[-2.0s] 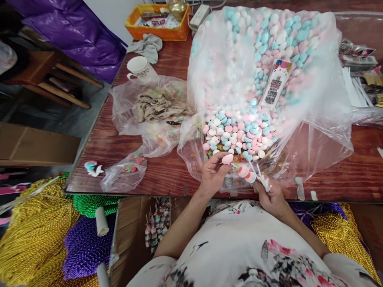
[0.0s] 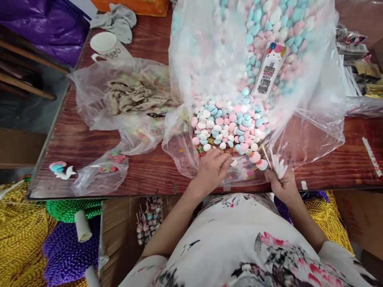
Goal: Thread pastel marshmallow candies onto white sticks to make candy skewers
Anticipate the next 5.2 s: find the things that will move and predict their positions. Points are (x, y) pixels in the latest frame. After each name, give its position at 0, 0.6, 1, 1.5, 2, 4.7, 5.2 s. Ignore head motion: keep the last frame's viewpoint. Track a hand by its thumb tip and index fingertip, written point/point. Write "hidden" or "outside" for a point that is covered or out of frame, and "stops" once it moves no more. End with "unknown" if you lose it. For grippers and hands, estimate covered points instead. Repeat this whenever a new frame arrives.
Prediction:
bundle of white sticks: (278, 167) (270, 184) (266, 186) (262, 180) (252, 177) hidden (253, 165)
blue and pink candy skewer: (259, 161) (249, 172) (247, 175) (246, 170) (241, 168) (327, 154) (327, 154)
left hand: (233, 161)/(234, 157) (235, 167)/(239, 161) (230, 162)/(231, 156) (236, 170)/(236, 161) (234, 164)/(234, 159) (225, 163)/(229, 157) (225, 159)/(227, 151)
right hand: (267, 173)/(265, 179) (276, 189)/(265, 182) (272, 190)/(259, 182) (267, 186)/(257, 180) (251, 183)/(246, 183) unknown

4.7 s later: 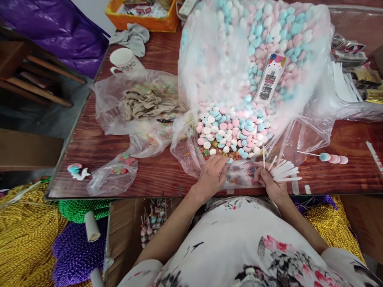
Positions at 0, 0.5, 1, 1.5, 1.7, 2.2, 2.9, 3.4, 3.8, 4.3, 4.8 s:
bundle of white sticks: hidden (254, 168) (266, 177) (264, 178) (267, 180) (263, 185) (257, 179) (255, 186) (259, 179) (278, 166) (269, 168)
blue, white and pink candy skewer: hidden hidden hidden (245, 170) (243, 173) (239, 174) (235, 171) (233, 173) (236, 170) (257, 161) (251, 166)
blue marshmallow: (230, 161) (227, 161) (232, 164) (231, 172) (231, 170) (227, 170) (224, 164) (225, 160) (226, 160) (257, 161) (251, 166)
left hand: (227, 166)/(231, 160) (228, 162)/(229, 155) (230, 169)/(234, 163) (232, 174)/(233, 172) (231, 173)/(233, 172) (227, 173)/(229, 166) (224, 170)/(224, 164) (225, 167)/(224, 160) (229, 168)/(229, 159) (236, 173)/(242, 166) (229, 161)/(231, 163)

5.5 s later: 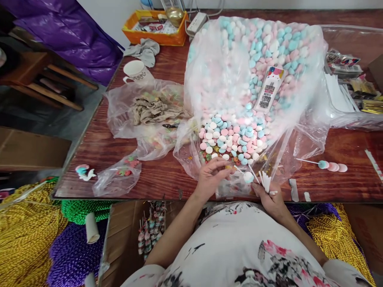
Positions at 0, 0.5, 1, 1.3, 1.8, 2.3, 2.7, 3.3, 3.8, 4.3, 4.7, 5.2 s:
bundle of white sticks: (265, 182) (250, 185) (252, 184) (254, 179) (260, 183) (263, 179) (260, 179) (246, 179) (248, 183) (247, 184) (251, 173) (249, 171)
blue, white and pink candy skewer: (248, 177) (237, 176) (237, 177) (237, 176) (243, 179) (246, 177) (245, 177) (234, 174) (236, 174) (236, 174) (236, 170) (241, 168)
white marshmallow: hidden hidden hidden hidden hidden (215, 159) (214, 157) (210, 159) (217, 159) (222, 159) (225, 156) (231, 162)
left hand: (232, 172)/(231, 165) (227, 174)/(230, 171) (222, 169)/(221, 164) (224, 171)/(215, 158) (236, 177)/(230, 157) (215, 159)/(218, 155) (213, 157)/(214, 156) (213, 163)/(212, 154) (220, 166)/(218, 159) (222, 165)/(222, 157) (223, 166)/(228, 160) (236, 176)/(242, 163)
right hand: (254, 186)/(255, 192) (249, 189)/(242, 188) (246, 187)/(241, 189) (247, 185)/(244, 190) (247, 184)/(245, 188) (250, 183)/(250, 188) (249, 183)/(245, 186) (243, 183)/(237, 184) (246, 187)/(241, 188) (246, 187)/(239, 186) (241, 178)/(241, 186) (243, 176)/(239, 178)

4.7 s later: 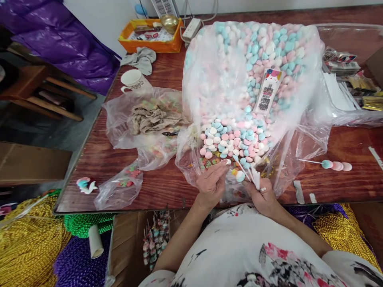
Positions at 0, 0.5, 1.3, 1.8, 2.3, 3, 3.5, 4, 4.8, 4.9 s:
bundle of white sticks: (255, 178) (252, 175) (262, 179) (260, 190) (286, 177) (278, 170) (277, 169) (294, 175) (272, 176) (273, 179)
blue, white and pink candy skewer: (239, 175) (244, 173) (247, 176) (246, 185) (263, 173) (266, 164) (266, 164) (273, 165) (256, 169) (256, 172)
white marshmallow: (227, 162) (233, 167) (242, 174) (241, 183) (260, 169) (262, 161) (262, 160) (270, 161) (251, 167) (252, 168)
left hand: (225, 173)/(231, 167) (239, 182)/(245, 169) (215, 168)/(218, 162) (214, 183)/(219, 181) (221, 178)/(226, 174) (248, 181)/(253, 177) (241, 169)/(241, 163) (241, 168)/(243, 169) (243, 170)/(244, 175) (246, 172)/(245, 177)
right hand: (245, 183)/(245, 191) (247, 181)/(243, 183) (255, 186)/(253, 190) (261, 196)/(256, 199) (267, 183)/(269, 193) (275, 175)/(268, 174) (275, 175)/(269, 175) (277, 175)/(272, 179) (265, 179)/(261, 183) (264, 180)/(259, 183)

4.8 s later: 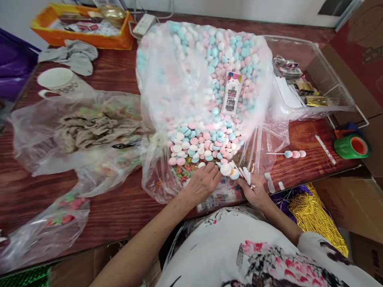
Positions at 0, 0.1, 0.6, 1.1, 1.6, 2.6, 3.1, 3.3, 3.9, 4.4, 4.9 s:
bundle of white sticks: (246, 175) (247, 178) (238, 186) (246, 200) (236, 199) (239, 185) (242, 187) (244, 187) (235, 192) (234, 196) (234, 190)
blue, white and pink candy skewer: (230, 171) (232, 174) (219, 183) (217, 186) (214, 188) (216, 188) (221, 187) (222, 187) (214, 188) stops
white marshmallow: (226, 170) (226, 171) (215, 181) (216, 181) (214, 184) hidden hidden hidden hidden hidden hidden
pink marshmallow: hidden hidden hidden hidden hidden hidden hidden (180, 166) (196, 183) (194, 179) (198, 180)
left hand: (219, 174)/(220, 179) (221, 176)/(222, 181) (199, 173)/(196, 173) (203, 178)/(198, 177) (198, 179)/(198, 179) (217, 190)/(217, 185) (187, 165)/(183, 162) (185, 167)/(181, 168) (196, 188)/(197, 176) (198, 184)/(192, 172) (201, 186)/(199, 179)
right hand: (240, 180)/(236, 184) (239, 181)/(235, 185) (232, 189)/(230, 196) (234, 195)/(227, 190) (232, 197)/(222, 194) (226, 190)/(229, 199) unknown

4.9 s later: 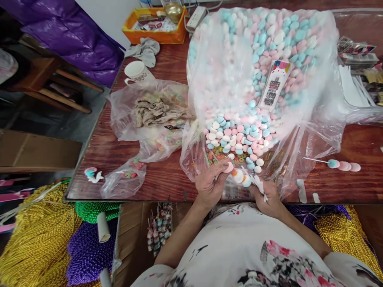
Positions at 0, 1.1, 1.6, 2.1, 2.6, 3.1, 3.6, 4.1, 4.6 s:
bundle of white sticks: (259, 185) (357, 180) (361, 147) (356, 154) (313, 152) (348, 201) (278, 195) (271, 189) (264, 186)
blue and pink candy skewer: (339, 165) (339, 165) (339, 165) (342, 149) (353, 168) stops
blue, white and pink candy skewer: (241, 177) (333, 159) (353, 145) (359, 161) stops
pink marshmallow: (228, 167) (326, 145) (345, 132) (352, 144) stops
left hand: (229, 173)/(229, 167) (252, 176)/(253, 156) (251, 188)/(260, 185) (252, 189)/(261, 189) (241, 189)/(250, 190) (224, 174)/(230, 171) (211, 147)/(214, 142) (212, 147)/(215, 141) (216, 152)/(223, 148)
right hand: (251, 187)/(250, 194) (328, 175)/(321, 183) (347, 156)/(337, 156) (357, 165)/(347, 165) (320, 163)/(315, 161) (303, 181)/(288, 172) (268, 185)/(260, 179) (268, 187)/(258, 178) (269, 188)/(255, 178)

